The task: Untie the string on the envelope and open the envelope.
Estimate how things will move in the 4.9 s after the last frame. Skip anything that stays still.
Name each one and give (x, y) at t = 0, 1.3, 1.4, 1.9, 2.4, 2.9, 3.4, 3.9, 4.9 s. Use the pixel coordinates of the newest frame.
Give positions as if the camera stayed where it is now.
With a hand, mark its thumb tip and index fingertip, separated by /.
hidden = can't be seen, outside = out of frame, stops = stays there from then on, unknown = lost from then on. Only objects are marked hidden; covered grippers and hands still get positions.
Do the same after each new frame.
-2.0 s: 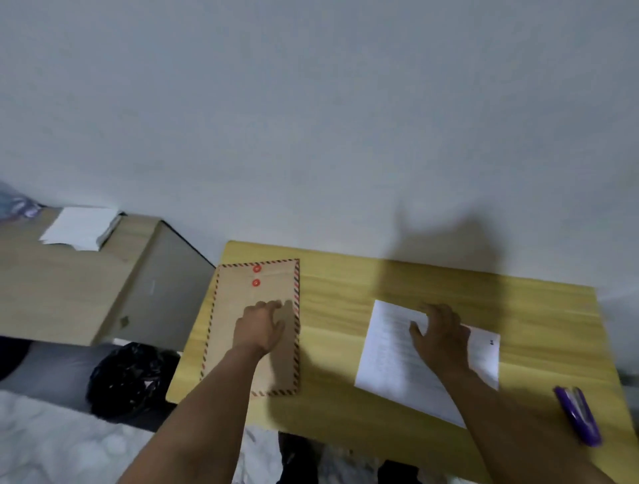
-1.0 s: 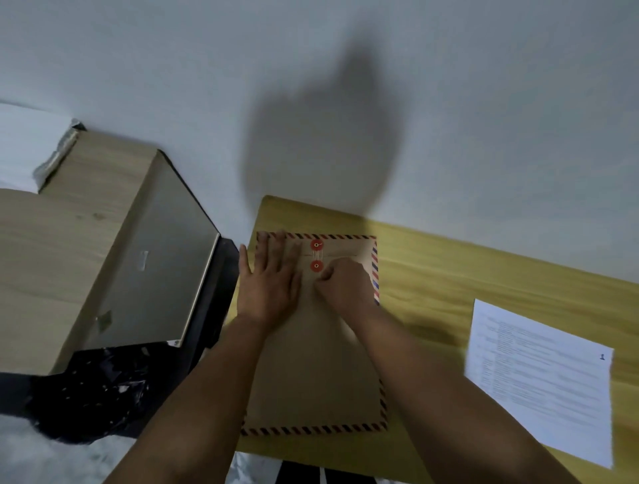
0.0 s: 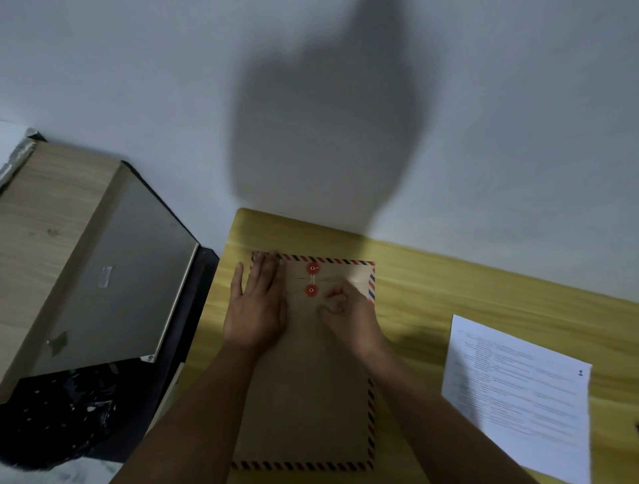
left hand: (280, 295)/(278, 260) (284, 291)/(280, 258) (284, 292)/(280, 259) (285, 292)/(281, 259) (292, 296)/(278, 259) (292, 295)/(279, 259) (291, 294)/(279, 259) (291, 295)/(279, 259) (299, 301)/(279, 256)
right hand: (321, 308)/(322, 298) (345, 229)/(346, 246) (348, 231)/(349, 247) (327, 295)/(334, 306) (301, 238)/(301, 243) (329, 277)/(330, 284) (312, 267)/(312, 276) (353, 295)/(361, 306) (339, 296)/(329, 262)

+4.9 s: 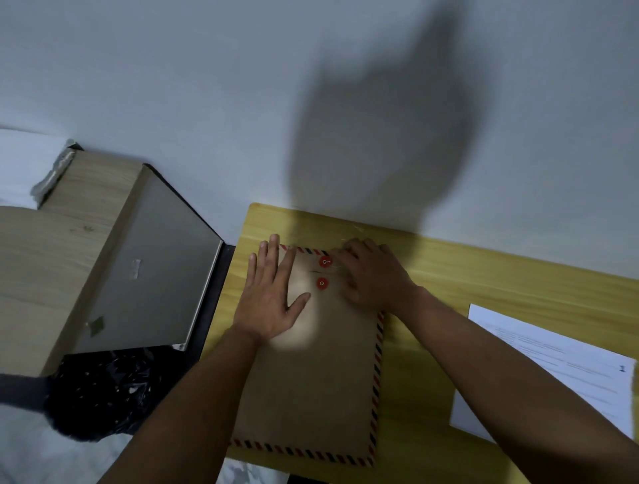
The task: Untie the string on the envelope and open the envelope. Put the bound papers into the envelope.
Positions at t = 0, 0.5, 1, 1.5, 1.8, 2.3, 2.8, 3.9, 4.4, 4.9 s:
brown string-tie envelope with striped border: (313, 347) (316, 361) (308, 342) (351, 334) (385, 354) (418, 392) (411, 388) (411, 400) (412, 392) (412, 390)
bound white printed papers: (547, 387) (547, 387) (547, 387) (547, 387) (547, 387) (547, 387) (547, 387) (562, 382) (556, 390) (553, 389)
left hand: (308, 291)/(288, 248) (315, 302)/(287, 255) (381, 295)/(334, 258) (417, 312)/(397, 258) (441, 329)/(443, 277) (473, 388)/(480, 331) (451, 361)/(445, 317) (461, 368)/(453, 314) stops
right hand: (347, 285)/(337, 252) (366, 281)/(358, 266) (410, 272)/(436, 302) (475, 307)/(510, 365) (525, 335)/(523, 296) (585, 390)/(581, 360) (595, 437)/outside outside (630, 436)/outside (629, 443)/outside

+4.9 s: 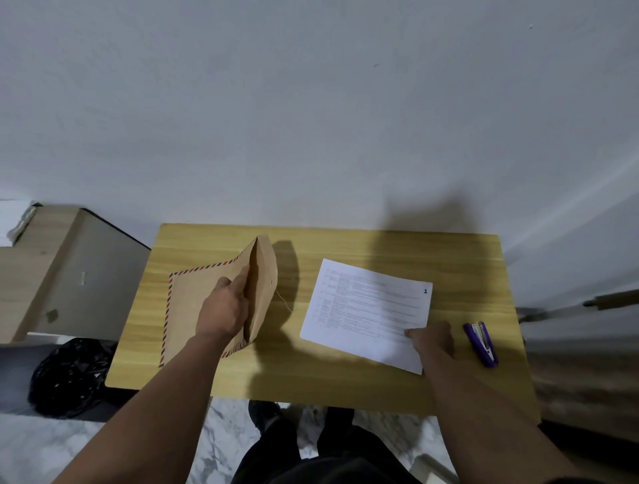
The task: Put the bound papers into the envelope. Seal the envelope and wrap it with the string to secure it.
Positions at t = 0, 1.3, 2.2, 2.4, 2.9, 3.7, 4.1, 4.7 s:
brown string-tie envelope with striped border: (214, 304) (214, 310) (251, 294) (251, 292) (273, 309) (279, 320) (282, 323) (284, 317)
bound white printed papers: (367, 314) (304, 232) (289, 262) (289, 260) (288, 250) hidden hidden hidden
left hand: (245, 288)/(245, 263) (249, 286)/(255, 264) (272, 267)/(275, 248) (270, 264)/(274, 245) (247, 256)/(214, 208) (261, 261)/(264, 246) (284, 284)/(278, 257) (283, 272)/(278, 247)
right hand: (403, 336)/(431, 334) (363, 197)/(344, 166) (294, 268)/(287, 255) (297, 262)/(310, 220) (309, 244)/(285, 243) (312, 271)/(309, 262) (309, 281)/(308, 278) (301, 251)/(305, 252)

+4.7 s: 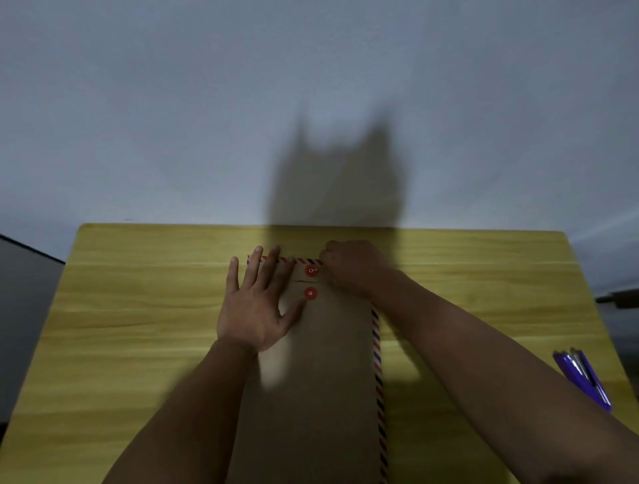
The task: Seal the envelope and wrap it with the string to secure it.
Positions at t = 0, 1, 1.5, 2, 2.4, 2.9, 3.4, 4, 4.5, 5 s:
left hand: (301, 297)/(289, 257) (305, 299)/(288, 256) (306, 300)/(288, 255) (307, 300)/(287, 255) (318, 323)/(287, 256) (307, 330)/(285, 262) stops
right hand: (326, 262)/(328, 263) (339, 259)/(350, 265) (350, 199)/(349, 226) (355, 293)/(355, 282) (337, 324)/(337, 319) (301, 313)/(299, 305) (298, 262)/(297, 264) (329, 268)/(328, 270) (306, 261)/(305, 262) (334, 274)/(339, 278)

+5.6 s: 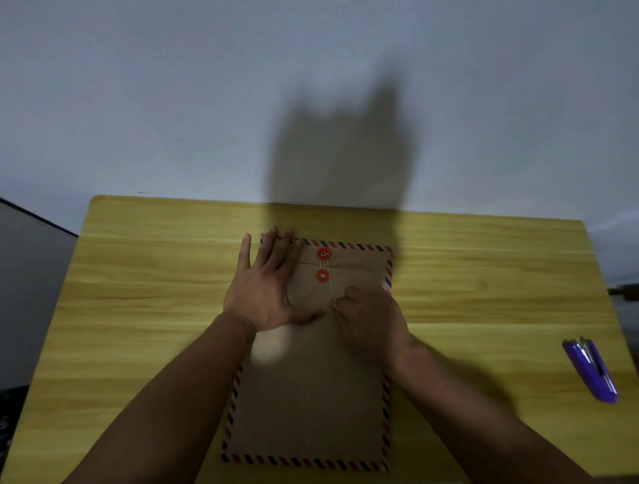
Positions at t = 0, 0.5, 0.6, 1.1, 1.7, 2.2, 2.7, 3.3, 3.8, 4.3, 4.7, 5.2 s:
left hand: (322, 310)/(296, 240) (323, 308)/(311, 245) (323, 307)/(311, 244) (323, 306)/(301, 241) (325, 311)/(297, 240) (326, 311)/(297, 241) (325, 306)/(298, 240) stops
right hand: (343, 322)/(343, 319) (348, 321)/(346, 317) (352, 322)/(348, 315) (317, 293)/(313, 290) (321, 244)/(330, 244) (317, 245)/(324, 241) (345, 256)/(344, 257) (346, 300)/(340, 288) (361, 295)/(352, 279) (322, 291)/(318, 279) (311, 283)/(305, 279) (301, 232)/(290, 241)

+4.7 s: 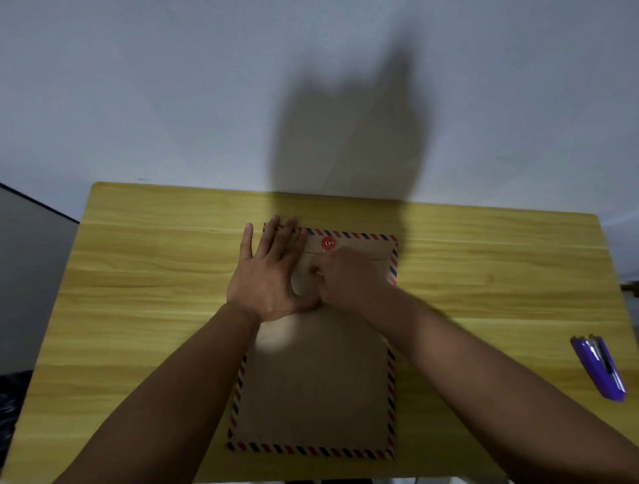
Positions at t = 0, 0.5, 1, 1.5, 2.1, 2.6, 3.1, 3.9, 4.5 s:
right hand: (314, 274)/(309, 270) (305, 222)/(293, 231) (347, 224)/(344, 225) (344, 264)/(340, 264) (312, 264)/(309, 267) (319, 236)/(314, 237) (340, 238)/(340, 237) (329, 233)/(341, 231) (366, 246)/(377, 252)

